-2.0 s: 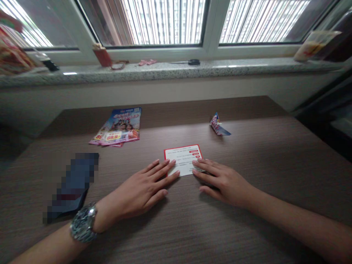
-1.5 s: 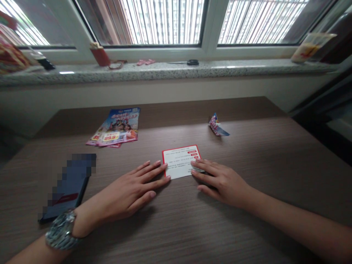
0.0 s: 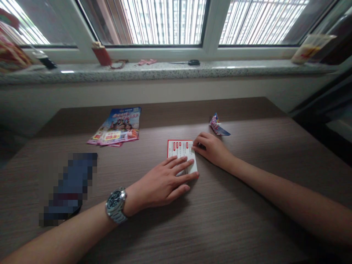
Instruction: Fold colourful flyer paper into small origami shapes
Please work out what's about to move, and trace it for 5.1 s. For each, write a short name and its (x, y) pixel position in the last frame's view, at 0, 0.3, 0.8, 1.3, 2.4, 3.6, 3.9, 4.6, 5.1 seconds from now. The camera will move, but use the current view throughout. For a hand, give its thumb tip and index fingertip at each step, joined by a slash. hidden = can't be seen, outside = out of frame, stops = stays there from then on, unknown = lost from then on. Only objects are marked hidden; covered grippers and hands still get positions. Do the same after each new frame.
left hand: (189, 189)/(200, 176) (188, 190)/(200, 176) (188, 188)/(198, 172) (187, 185)/(197, 170) (185, 180)/(192, 166) (185, 183)/(197, 170) stops
right hand: (193, 147)/(195, 148) (193, 140)/(194, 141) (192, 142)/(193, 144) (192, 147)/(193, 147) (197, 166)/(199, 166) (191, 146)/(193, 147) (190, 139)/(192, 140) (191, 138)/(193, 139) (196, 157)/(188, 153)

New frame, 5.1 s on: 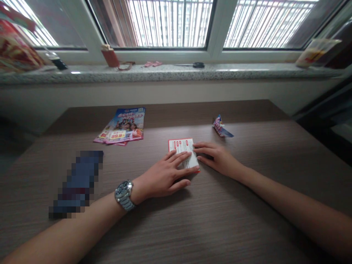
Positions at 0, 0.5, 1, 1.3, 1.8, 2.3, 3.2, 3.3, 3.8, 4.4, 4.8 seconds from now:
small red and white flyer paper: (183, 155) (183, 155) (183, 156) (183, 156) (183, 152) (183, 152) (187, 149) (187, 149) (187, 153) (188, 156) (189, 158)
left hand: (189, 183)/(199, 170) (188, 181)/(199, 168) (183, 176)/(189, 162) (182, 173)/(189, 162) (178, 167)/(186, 162) (179, 167)/(186, 162) (177, 152)/(181, 142) (177, 153)/(181, 145) (178, 156)/(184, 149) (180, 161)/(187, 154) (180, 161)/(188, 155)
right hand: (199, 157)/(191, 153) (199, 158)/(191, 154) (199, 159)/(191, 153) (200, 176)/(191, 163) (202, 166)/(194, 164) (201, 160)/(195, 160) (197, 151)/(194, 141) (197, 151)/(193, 139) (196, 150)/(193, 147) (195, 156)/(193, 147) (195, 157)/(196, 151)

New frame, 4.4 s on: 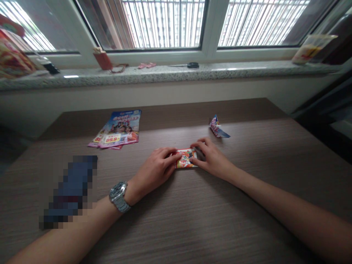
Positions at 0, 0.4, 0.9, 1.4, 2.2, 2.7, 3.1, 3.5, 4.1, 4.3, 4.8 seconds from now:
small red and white flyer paper: (185, 158) (185, 161) (184, 162) (182, 163) (183, 163) (183, 164) (183, 164) (182, 167) (184, 175) (183, 179) (184, 173)
left hand: (176, 164)/(184, 157) (176, 164)/(184, 158) (176, 160)/(183, 153) (175, 158)/(182, 155) (175, 158)/(182, 155) (175, 158)/(182, 156) (174, 159)/(181, 156) (175, 161)/(182, 159) (180, 167)/(182, 166) (182, 170)/(184, 170) (182, 164)/(181, 167)
right hand: (192, 158)/(190, 149) (192, 159)/(192, 153) (192, 159)/(188, 150) (192, 155)/(189, 153) (192, 155)/(188, 154) (192, 156)/(190, 156) (192, 156)/(189, 157) (192, 158)/(188, 160) (192, 162)/(188, 164) (191, 165)/(188, 168) (190, 161)/(189, 164)

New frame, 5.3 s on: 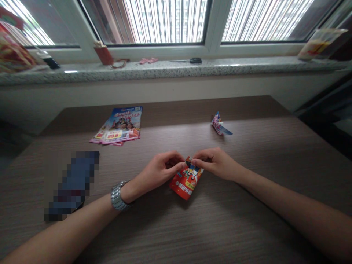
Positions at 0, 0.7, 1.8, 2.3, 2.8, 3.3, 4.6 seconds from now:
small red and white flyer paper: (187, 178) (188, 177) (184, 174) (185, 174) (185, 172) (185, 170) (185, 168)
left hand: (186, 166)/(185, 167) (185, 162)/(182, 166) (181, 157)/(178, 160) (181, 156)/(177, 160) (181, 155)/(177, 158) (179, 153)/(176, 157) (178, 153)/(174, 157)
right hand: (191, 163)/(191, 167) (190, 160)/(191, 163) (192, 159)/(196, 158) (192, 155)/(192, 159) (193, 154)/(192, 157) (194, 153)/(191, 158) (191, 155)/(189, 162)

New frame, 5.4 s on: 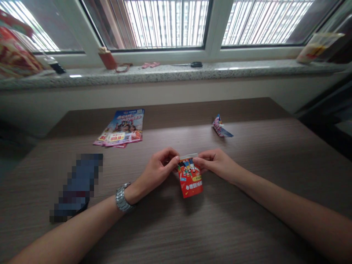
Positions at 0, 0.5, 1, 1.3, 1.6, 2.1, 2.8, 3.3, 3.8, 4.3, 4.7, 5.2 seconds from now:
small red and white flyer paper: (190, 176) (191, 173) (194, 185) (193, 185) (192, 183) (192, 185) (191, 179) (191, 176) (191, 185) (190, 180) (189, 176) (188, 175)
left hand: (183, 159)/(181, 163) (182, 156)/(180, 161) (188, 162)/(187, 167) (188, 162)/(186, 167) (187, 162)/(184, 166) (188, 162)/(185, 168) (186, 160)/(183, 165) (184, 158)/(181, 164) (188, 169)/(186, 173) (187, 165)/(185, 169) (185, 163)/(183, 167) (184, 163)/(182, 167)
right hand: (193, 161)/(193, 169) (193, 158)/(189, 164) (191, 168)/(196, 179) (190, 166)/(193, 178) (190, 166)/(192, 177) (190, 166)/(194, 178) (192, 165)/(196, 174) (193, 165)/(195, 171) (192, 172)/(195, 178) (193, 168)/(196, 174) (194, 166)/(196, 170) (195, 165)/(195, 169)

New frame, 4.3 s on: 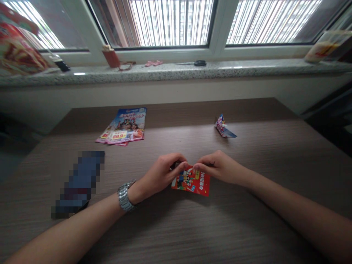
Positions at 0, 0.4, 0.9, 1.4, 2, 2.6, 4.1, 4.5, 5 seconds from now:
small red and white flyer paper: (191, 180) (191, 176) (189, 175) (187, 182) (185, 175) (190, 164) (191, 159) (191, 158) (184, 157)
left hand: (188, 165)/(186, 169) (187, 163)/(184, 166) (185, 162)/(183, 166) (189, 170)/(187, 171) (186, 163)/(186, 165) (183, 162)/(189, 154) (183, 175)/(192, 155) (186, 179)/(197, 163) (180, 167)/(187, 155)
right hand: (194, 168)/(198, 174) (195, 166)/(197, 170) (196, 165)/(196, 169) (194, 170)/(194, 175) (194, 165)/(193, 169) (199, 156)/(196, 156) (201, 163)/(193, 147) (203, 162)/(195, 148) (202, 172)/(191, 160)

